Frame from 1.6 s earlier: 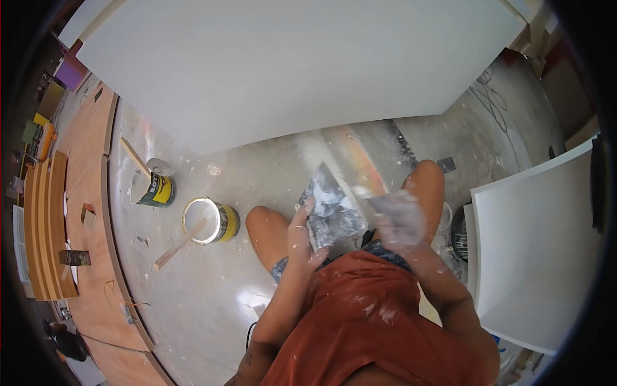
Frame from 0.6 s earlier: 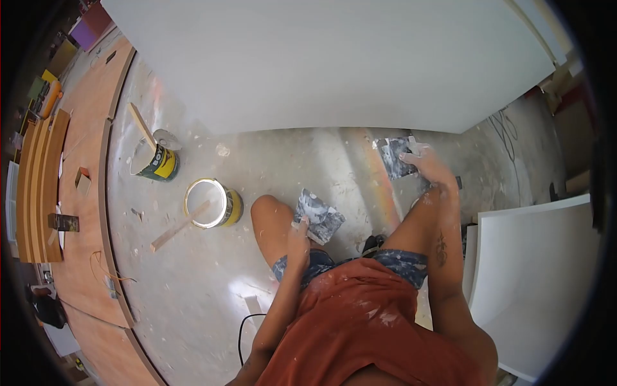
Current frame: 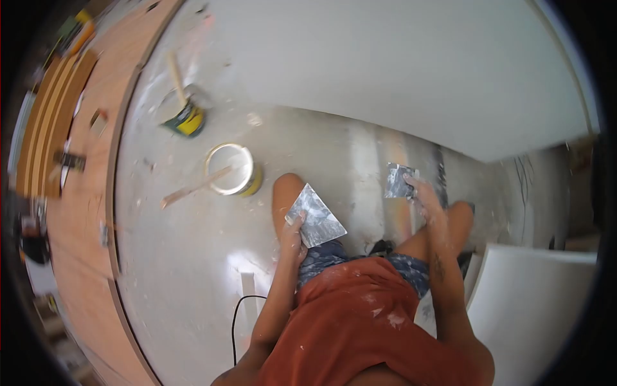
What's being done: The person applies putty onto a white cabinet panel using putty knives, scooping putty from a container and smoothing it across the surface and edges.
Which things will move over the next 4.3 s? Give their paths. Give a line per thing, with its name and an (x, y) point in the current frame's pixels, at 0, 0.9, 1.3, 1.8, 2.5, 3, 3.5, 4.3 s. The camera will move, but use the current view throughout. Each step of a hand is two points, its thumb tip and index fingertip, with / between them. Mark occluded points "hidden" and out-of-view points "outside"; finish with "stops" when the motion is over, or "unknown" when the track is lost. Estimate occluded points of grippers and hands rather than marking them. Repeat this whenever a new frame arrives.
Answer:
wide metal putty knife: (315, 217) (183, 139) (217, 244) (239, 245) (209, 201) (273, 177) (409, 197) (444, 183)
narrower metal putty knife: (401, 181) (265, 156) (245, 162) (224, 168) (201, 163) (305, 142) (426, 163) (470, 222)
wooden stir stick: (196, 187) (197, 154) (186, 150) stops
left hand: (299, 213)/(303, 207) (180, 143)/(176, 140) (210, 251)/(211, 245) (229, 253)/(233, 245) (198, 208)/(203, 200) (248, 173)/(263, 157) (393, 186)/(398, 176) (434, 187)/(427, 181)
right hand: (405, 177)/(401, 179) (268, 154)/(276, 149) (223, 170)/(225, 169) (228, 164)/(226, 163) (205, 167)/(197, 164) (322, 169)/(303, 162) (427, 179)/(420, 165) (481, 220)/(476, 212)

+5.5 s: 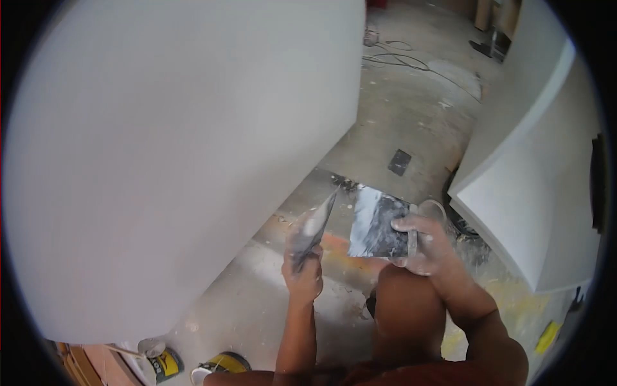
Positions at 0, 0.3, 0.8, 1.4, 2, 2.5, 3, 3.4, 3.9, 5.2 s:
wide metal putty knife: (313, 228) (338, 252) (314, 236) (320, 259) (320, 261) (317, 261) (299, 269) (304, 263) (310, 258) (303, 260)
narrower metal putty knife: (381, 224) (372, 262) (369, 147) (358, 90) (368, 75) (350, 85) (266, 172) (357, 103) (342, 76) (343, 99)
left hand: (314, 249)/(300, 223) (340, 269)/(346, 255) (304, 243)/(306, 230) (310, 258)/(313, 252) (308, 258)/(313, 254) (305, 260)/(310, 255) (289, 267)/(291, 256) (293, 264)/(297, 255) (299, 258)/(303, 250) (293, 260)/(298, 252)
right hand: (407, 212)/(393, 209) (385, 255)/(372, 252) (371, 147)/(366, 146) (365, 98)/(367, 83) (368, 85)/(370, 72) (349, 99)/(356, 79) (277, 189)/(272, 157) (357, 113)/(360, 98) (344, 93)/(351, 72) (346, 116)/(350, 93)

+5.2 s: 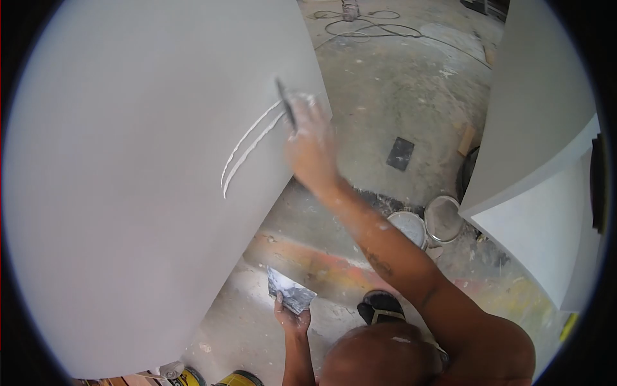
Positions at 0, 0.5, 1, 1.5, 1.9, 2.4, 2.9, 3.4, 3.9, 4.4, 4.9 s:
wide metal putty knife: (289, 290) (278, 301) (280, 294) (279, 294) (268, 298) (261, 289) (271, 282) (304, 282) (305, 283) (281, 287) (262, 298)
narrower metal putty knife: (286, 104) (208, 252) (319, 102) (275, 129) (224, 243) (274, 310) (311, 260) (342, 123) (325, 118) (290, 141) (236, 252)
left hand: (277, 293)/(284, 281) (265, 300)/(269, 287) (266, 298)/(273, 285) (266, 296)/(271, 284) (256, 302)/(260, 290) (257, 297)/(261, 284) (274, 298)/(265, 278) (300, 299)/(311, 279) (304, 292)/(313, 276) (282, 305)/(272, 282) (269, 310)/(262, 289)
right hand: (296, 127)/(294, 93) (225, 261)/(205, 238) (317, 112)/(321, 97) (283, 151)/(280, 115) (238, 252)/(221, 228) (277, 312)/(250, 302) (323, 256)/(313, 249) (341, 136)/(340, 133) (330, 127)/(327, 112) (297, 160)/(294, 131) (253, 262)/(232, 243)

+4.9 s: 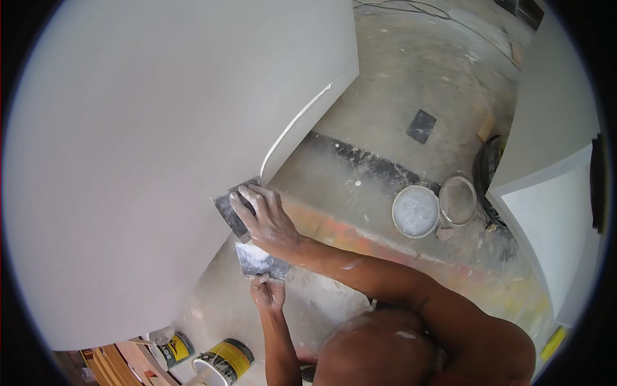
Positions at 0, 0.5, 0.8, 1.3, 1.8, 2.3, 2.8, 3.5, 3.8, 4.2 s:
wide metal putty knife: (261, 262) (288, 261) (288, 260) (276, 267) (282, 269) (284, 269) (273, 272) (260, 257) (274, 268) (289, 242)
narrower metal putty knife: (239, 207) (368, 55) (363, 45) (243, 179) (337, 107) (358, 60) (266, 162) (271, 279) (298, 223) (334, 221)
left hand: (267, 277)/(262, 253) (266, 261)/(276, 247) (266, 259)/(278, 246) (258, 264)/(266, 251) (263, 266)/(270, 253) (267, 264)/(273, 254) (257, 270)/(263, 257) (252, 265)/(257, 253) (248, 264)/(258, 244) (290, 268)/(307, 247)
right hand: (256, 220)/(236, 194) (366, 65)/(365, 52) (361, 50)/(361, 35) (260, 198)/(247, 160) (335, 126)/(335, 103) (353, 68)/(357, 52) (276, 185)/(269, 145) (276, 287)/(255, 280) (306, 234)/(293, 219) (342, 233)/(332, 220)

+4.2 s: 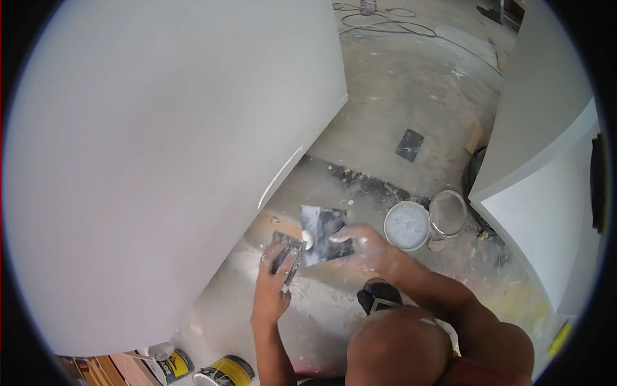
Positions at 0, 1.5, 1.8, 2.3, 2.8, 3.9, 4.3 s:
wide metal putty knife: (286, 255) (264, 279) (255, 284) (284, 273) (278, 276) (267, 273) (274, 254)
narrower metal putty knife: (326, 234) (275, 186) (250, 232) (297, 239) (330, 115) (281, 276) (311, 244)
left hand: (288, 280)/(303, 259) (262, 290)/(258, 274) (245, 287)/(247, 274) (260, 268)/(269, 255) (259, 274)/(268, 263) (255, 279)/(262, 265) (276, 273)/(271, 256)
right hand: (334, 245)/(325, 234) (277, 203)/(281, 173) (258, 245)/(254, 218) (304, 243)/(291, 232) (329, 129)/(330, 106) (282, 282)/(267, 269) (324, 237)/(314, 233)

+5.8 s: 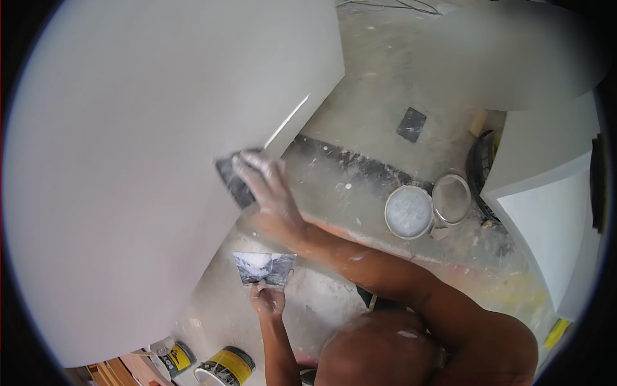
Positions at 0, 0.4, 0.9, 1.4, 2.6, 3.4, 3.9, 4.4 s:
wide metal putty knife: (264, 269) (256, 282) (281, 285) (263, 279) (261, 266) (282, 264) (272, 265) (251, 284)
narrower metal putty knife: (238, 177) (231, 246) (330, 123) (276, 144) (317, 226) (344, 86) (328, 94) (240, 218)
left hand: (263, 286)/(260, 262) (240, 286)/(245, 271) (254, 287)/(262, 264) (248, 280)/(253, 267) (263, 280)/(251, 257) (283, 280)/(278, 256) (277, 280)/(267, 259) (240, 288)/(240, 276)
right hand: (256, 197)/(242, 160) (248, 256)/(226, 238) (329, 147)/(318, 125) (282, 168)/(275, 131) (328, 232)/(320, 222) (347, 90)/(348, 75) (327, 111)/(329, 90) (253, 234)/(243, 201)

